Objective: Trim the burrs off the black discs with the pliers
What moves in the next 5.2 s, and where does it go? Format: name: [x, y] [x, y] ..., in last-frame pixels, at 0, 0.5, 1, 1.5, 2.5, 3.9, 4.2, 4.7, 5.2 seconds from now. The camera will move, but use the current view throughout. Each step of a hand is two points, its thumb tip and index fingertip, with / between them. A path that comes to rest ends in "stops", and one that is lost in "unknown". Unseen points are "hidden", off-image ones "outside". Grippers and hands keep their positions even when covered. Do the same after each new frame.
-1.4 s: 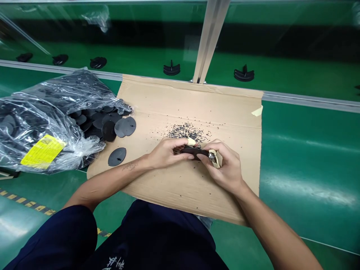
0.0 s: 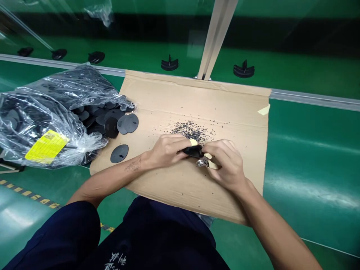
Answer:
metal pliers with yellow taped handles: [206, 161] [215, 159] [215, 162] [224, 156] [211, 152] [209, 159] [223, 149] [211, 150] [212, 152]
left hand: [193, 149]/[195, 147] [199, 156]/[199, 144] [200, 158]/[200, 150] [197, 151]/[202, 144] [196, 154]/[199, 147] [191, 146]/[196, 142] [185, 142]/[198, 142] [190, 147]/[200, 145] [192, 151]/[202, 147]
right hand: [202, 154]/[199, 154] [202, 154]/[201, 153] [199, 157]/[199, 156] [203, 152]/[206, 150] [208, 148]/[206, 148] [207, 149]/[203, 150] [213, 145]/[211, 145] [216, 146]/[209, 144] [216, 145]/[211, 146]

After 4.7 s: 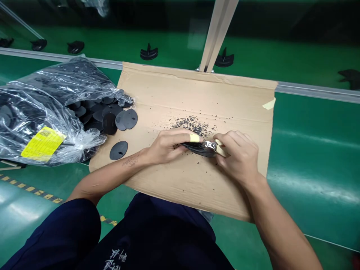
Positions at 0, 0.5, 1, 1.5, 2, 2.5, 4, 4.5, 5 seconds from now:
metal pliers with yellow taped handles: [214, 146] [214, 148] [222, 143] [214, 144] [212, 146] [230, 143] [234, 142] [226, 145] [226, 144]
black plastic part with fitted disc: [199, 149] [199, 150] [198, 141] [182, 46] [162, 53] stops
curved black plastic part with stem: [148, 53] [148, 53] [148, 53] [148, 53] [149, 52] [194, 96] [217, 142] [207, 141] [207, 140]
flat black disc: [119, 150] [119, 150] [119, 150] [119, 150] [119, 150] [119, 150] [199, 139] [195, 138] [196, 138]
left hand: [191, 143]/[202, 141] [194, 147]/[204, 143] [195, 143]/[202, 132] [177, 51]/[180, 47] [154, 43]/[148, 38] [188, 94]/[185, 76] [197, 135]/[200, 124] [197, 135]/[198, 126] [198, 135]/[196, 132]
right hand: [219, 142]/[212, 140] [219, 141]/[213, 142] [224, 140]/[216, 141] [219, 143]/[215, 141] [219, 145]/[216, 145] [218, 137]/[208, 135] [213, 137]/[217, 141] [206, 139]/[214, 148] [206, 141]/[213, 147]

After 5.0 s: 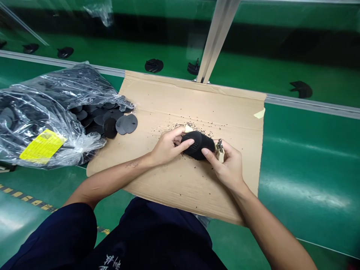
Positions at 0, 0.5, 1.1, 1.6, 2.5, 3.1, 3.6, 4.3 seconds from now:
metal pliers with yellow taped handles: [220, 150] [211, 158] [216, 167] [215, 165] [206, 155] [206, 157] [210, 150] [217, 166]
curved black plastic part with stem: [202, 146] [193, 151] [192, 157] [191, 156] [185, 152] [186, 153] [186, 144] [193, 150]
flat black disc: [192, 143] [187, 152] [189, 159] [188, 157] [184, 153] [184, 154] [186, 145] [193, 151]
left hand: [194, 140]/[193, 138] [195, 155]/[196, 148] [195, 165]/[210, 150] [197, 167]/[205, 155] [192, 159]/[195, 151] [192, 161]/[195, 152] [194, 149]/[193, 141] [189, 145]/[196, 144]
right hand: [201, 147]/[209, 152] [198, 154]/[198, 154] [200, 159]/[199, 159] [197, 159]/[199, 159] [202, 152]/[199, 149] [206, 154]/[202, 158] [205, 149]/[201, 144] [202, 157]/[203, 158]

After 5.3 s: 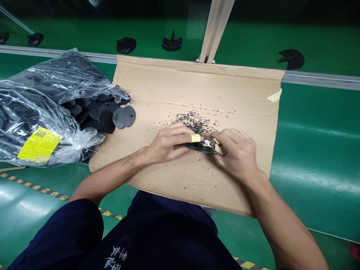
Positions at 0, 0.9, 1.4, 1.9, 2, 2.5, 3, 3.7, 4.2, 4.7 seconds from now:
metal pliers with yellow taped handles: [212, 145] [219, 141] [220, 140] [218, 140] [217, 141] [224, 140] [224, 142] [222, 143] [245, 137] [237, 133]
curved black plastic part with stem: [199, 147] [198, 150] [193, 137] [182, 97] [155, 71] [89, 8] [74, 35] stops
curved black plastic part with stem: [172, 43] [172, 43] [172, 43] [172, 43] [172, 43] [172, 43] [172, 43] [170, 18] [220, 155] [216, 148]
flat black disc: [198, 147] [196, 150] [191, 137] [180, 98] [153, 71] [89, 8] [74, 35] stops
flat black disc: [128, 116] [128, 116] [128, 116] [128, 116] [128, 116] [128, 116] [128, 116] [128, 116] [128, 116] [135, 113]
left hand: [195, 146]/[202, 141] [197, 147]/[199, 143] [195, 141]/[199, 132] [171, 97]/[180, 98] [163, 80]/[163, 77] [110, 28]/[101, 22] [129, 27]/[125, 21] [167, 37]/[170, 29] [193, 142]/[199, 131] [134, 113]/[138, 112]
right hand: [215, 140]/[209, 137] [217, 138]/[210, 136] [217, 137]/[214, 131] [217, 137]/[212, 132] [218, 138]/[212, 133] [222, 135]/[217, 130] [225, 134]/[217, 128] [216, 139]/[210, 136] [218, 139]/[221, 138] [211, 134]/[213, 129]

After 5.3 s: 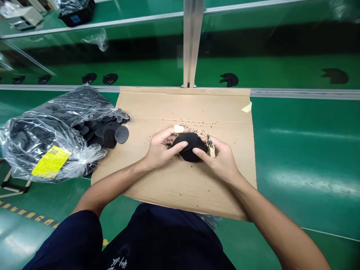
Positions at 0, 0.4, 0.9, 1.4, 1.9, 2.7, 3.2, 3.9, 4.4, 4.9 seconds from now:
metal pliers with yellow taped handles: [210, 146] [207, 147] [207, 149] [207, 153] [208, 153] [208, 154] [208, 154] [207, 154] [206, 156] [204, 159]
curved black plastic part with stem: [193, 147] [191, 149] [190, 150] [189, 151] [189, 151] [188, 150] [187, 150] [186, 150] [185, 152] [185, 154]
flat black disc: [183, 145] [183, 147] [183, 148] [182, 150] [182, 150] [181, 149] [181, 149] [181, 149] [180, 151] [180, 154]
left hand: [187, 142]/[188, 132] [187, 145]/[188, 137] [188, 147]/[189, 135] [189, 148]/[192, 142] [188, 148]/[192, 142] [189, 148]/[192, 144] [188, 149]/[192, 143] [189, 150]/[190, 142] [188, 154]/[192, 143] [189, 158]/[190, 148]
right hand: [191, 146]/[198, 147] [187, 147]/[194, 148] [189, 147]/[195, 149] [189, 149]/[193, 149] [191, 150]/[193, 148] [191, 151]/[192, 148] [192, 151]/[192, 147] [191, 150]/[192, 149] [191, 154]/[191, 152] [191, 155]/[188, 155]

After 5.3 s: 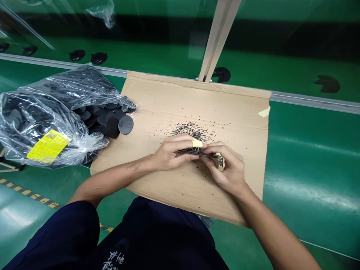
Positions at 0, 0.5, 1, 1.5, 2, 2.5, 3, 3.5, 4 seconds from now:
metal pliers with yellow taped handles: [220, 160] [223, 164] [218, 163] [215, 153] [209, 154] [207, 156] [210, 150] [213, 162] [220, 168]
curved black plastic part with stem: [196, 153] [197, 159] [194, 155] [188, 145] [190, 151] [189, 153] [190, 147] [190, 145] [194, 149]
flat black disc: [191, 152] [192, 160] [190, 156] [186, 145] [188, 151] [187, 153] [188, 147] [188, 145] [192, 149]
left hand: [199, 158]/[207, 146] [197, 157]/[202, 156] [189, 147]/[198, 154] [195, 152]/[200, 142] [195, 155]/[202, 149] [196, 161]/[202, 152] [197, 151]/[201, 142] [191, 147]/[195, 141] [184, 146]/[196, 146]
right hand: [202, 155]/[203, 154] [202, 158]/[204, 157] [202, 157]/[204, 158] [207, 149]/[207, 151] [207, 152]/[205, 151] [209, 153]/[205, 155] [208, 149]/[206, 147] [208, 153]/[202, 153] [202, 160]/[204, 158]

